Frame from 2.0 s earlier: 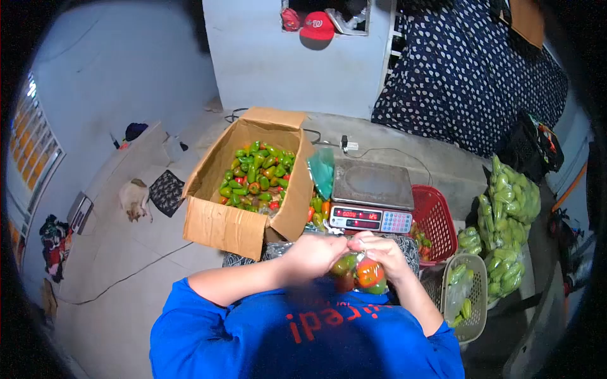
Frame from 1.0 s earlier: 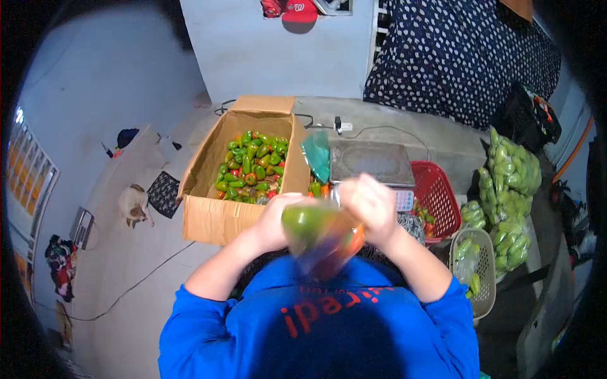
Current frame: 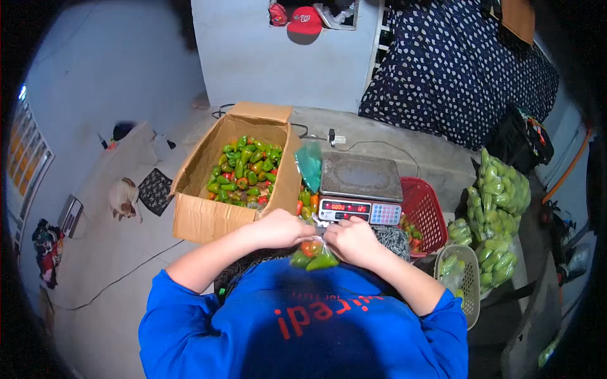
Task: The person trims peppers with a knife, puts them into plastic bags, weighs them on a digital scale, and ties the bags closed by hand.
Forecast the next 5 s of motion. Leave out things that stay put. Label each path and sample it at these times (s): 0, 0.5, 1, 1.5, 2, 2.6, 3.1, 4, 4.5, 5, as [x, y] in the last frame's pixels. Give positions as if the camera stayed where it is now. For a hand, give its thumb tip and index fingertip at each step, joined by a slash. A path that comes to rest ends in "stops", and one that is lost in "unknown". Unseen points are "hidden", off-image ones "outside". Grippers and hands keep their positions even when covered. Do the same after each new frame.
small clear bag of peppers: [314, 255] [333, 239] [317, 168] [312, 245] [301, 131] [324, 265] [335, 270] [330, 275] [330, 275] [335, 274]
left hand: [310, 241]/[306, 238] [326, 215]/[328, 209] [334, 188]/[345, 198] [312, 232]/[309, 229] [310, 164]/[317, 172] [321, 240]/[321, 237] [343, 248]/[335, 245] [332, 254]/[335, 248] [330, 256]/[334, 249] [337, 255]/[337, 250]
right hand: [335, 245]/[335, 239] [337, 220]/[340, 205] [340, 192]/[343, 186] [328, 237]/[327, 230] [314, 159]/[318, 153] [342, 252]/[337, 240] [343, 251]/[345, 244] [338, 257]/[342, 258] [339, 256]/[339, 258] [346, 252]/[341, 250]

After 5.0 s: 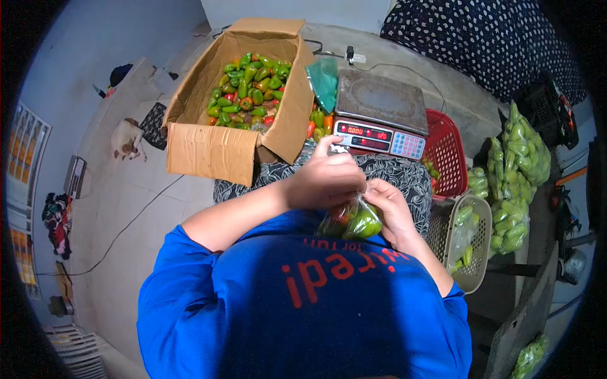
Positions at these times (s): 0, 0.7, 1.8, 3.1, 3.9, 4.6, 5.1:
small clear bag of peppers: [351, 220] [350, 211] [345, 217] [350, 216] [353, 223] [357, 210] [366, 228]
left hand: [355, 195]/[357, 190] [349, 185]/[351, 179] [344, 189]/[341, 182] [344, 188]/[343, 186] [350, 184]/[347, 182] [368, 196]/[360, 199] [369, 211]/[360, 216]
right hand: [366, 191]/[360, 189] [362, 186]/[364, 169] [356, 191]/[352, 189] [363, 184]/[357, 181] [358, 202]/[354, 197] [358, 197]/[358, 184] [374, 217]/[370, 212]

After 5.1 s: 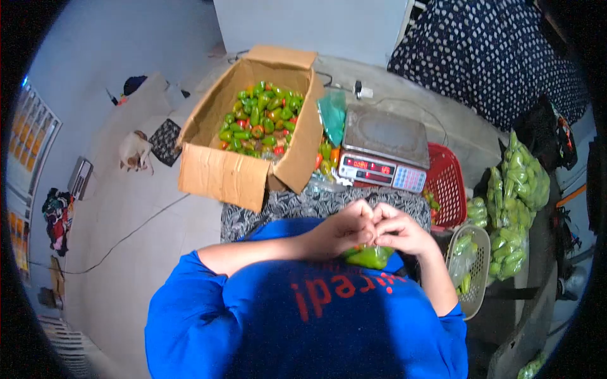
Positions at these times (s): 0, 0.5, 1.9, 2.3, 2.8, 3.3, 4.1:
small clear bag of peppers: [368, 255] [365, 245] [326, 164] [312, 131] [313, 135] [318, 141] [325, 134]
large knife with black handle: hidden hidden hidden hidden [346, 182] [353, 149] [314, 135]
left hand: [372, 240]/[363, 244] [369, 245]/[381, 211] [321, 148]/[327, 155] [291, 116]/[294, 124] [293, 128]/[297, 126] [295, 132]/[299, 130] [295, 130]/[296, 125]
right hand: [376, 246]/[372, 240] [372, 238]/[361, 233] [364, 193]/[362, 185] [356, 187]/[357, 185] [359, 192]/[355, 181] [368, 178]/[363, 170] [308, 141]/[309, 137]

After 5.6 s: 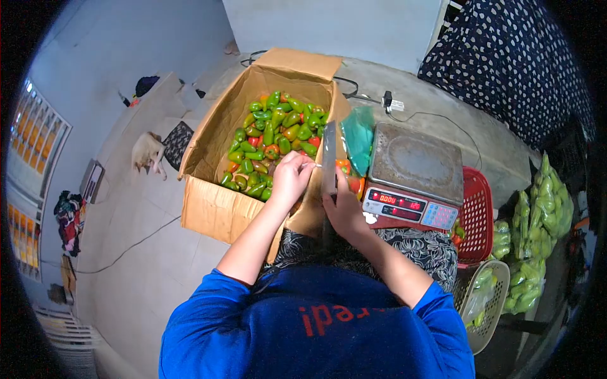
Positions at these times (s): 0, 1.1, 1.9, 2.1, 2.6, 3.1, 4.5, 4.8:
large knife with black handle: [329, 172] [318, 160] [317, 156] [320, 170] [423, 170] [407, 234] [382, 231] [433, 232]
left hand: [311, 165]/[308, 163] [310, 164]/[309, 168] [308, 165]/[306, 166] [299, 155]/[302, 163] [329, 179]/[330, 166] [341, 240]/[348, 227] [325, 261]/[327, 251] [345, 257]/[350, 243]
right hand: [326, 196]/[340, 169] [320, 197]/[327, 163] [323, 183]/[328, 155] [328, 200]/[330, 171] [420, 189]/[416, 177] [419, 251]/[411, 230] [407, 254]/[402, 236] [461, 259]/[458, 237]

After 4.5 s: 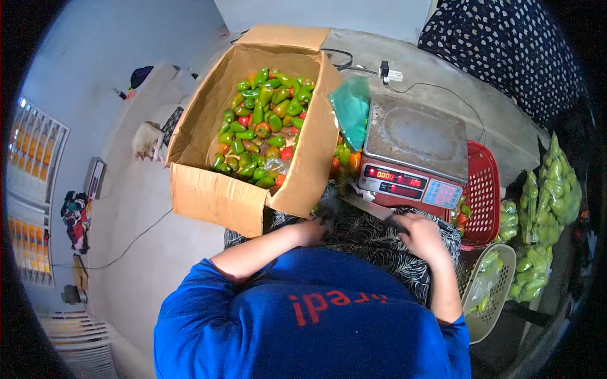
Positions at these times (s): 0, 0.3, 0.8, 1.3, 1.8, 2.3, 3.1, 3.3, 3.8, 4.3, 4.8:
large knife with black handle: [377, 212] [433, 214] [456, 178] [459, 177] [458, 175] [455, 175] [478, 180] [473, 180] [425, 214] [414, 210] hidden
green plastic bag packet: [351, 110] [351, 110] [351, 110] [351, 110] [351, 110] [358, 111] [379, 183] [359, 214] [356, 205] [352, 200] [358, 210]
left hand: [320, 242]/[322, 232] [339, 239]/[345, 223] [347, 207]/[352, 202] [354, 174]/[344, 172] [363, 147]/[347, 143] [361, 113]/[354, 108] [372, 143]/[377, 139] [380, 169]/[386, 160] [331, 235]/[334, 230] [331, 189]/[339, 184] [312, 158]/[318, 157]
right hand: [404, 237]/[399, 218] [463, 247]/[460, 222] [455, 228]/[443, 214] [462, 224]/[447, 211] [463, 223]/[446, 210] [462, 223]/[445, 211] [475, 215]/[462, 205] [469, 215]/[458, 206] [452, 242]/[455, 227] [445, 221]/[442, 209] [397, 214]/[391, 189]

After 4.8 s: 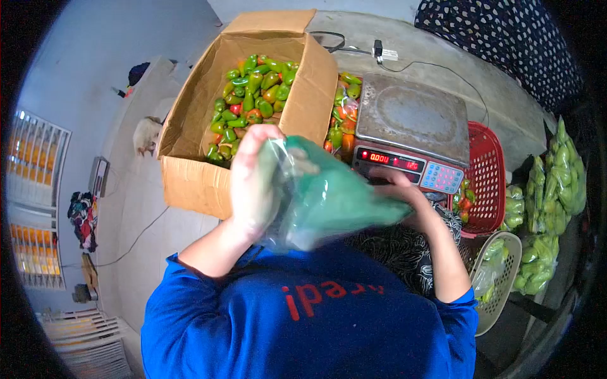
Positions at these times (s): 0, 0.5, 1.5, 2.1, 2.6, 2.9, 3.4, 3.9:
green plastic bag packet: [327, 197] [370, 225] [375, 201] [283, 219] stops
stack of clear plastic bags: hidden hidden [310, 163] [344, 197] [337, 204] [332, 206] stops
single clear plastic bag: hidden hidden hidden hidden hidden [307, 185] [302, 204] [306, 180]
left hand: [270, 143]/[278, 141] [317, 188]/[346, 195] [268, 125]/[293, 118] [328, 179]/[332, 180] [333, 186]/[340, 184] [307, 171]/[318, 164] [260, 197]/[263, 193] [218, 154]/[214, 158]
right hand: [384, 199]/[378, 172] [434, 184]/[413, 186] [385, 163]/[384, 165] [437, 203]/[433, 195] [394, 205]/[394, 191] [369, 228]/[369, 210] [335, 223]/[333, 204] [387, 217]/[395, 212]

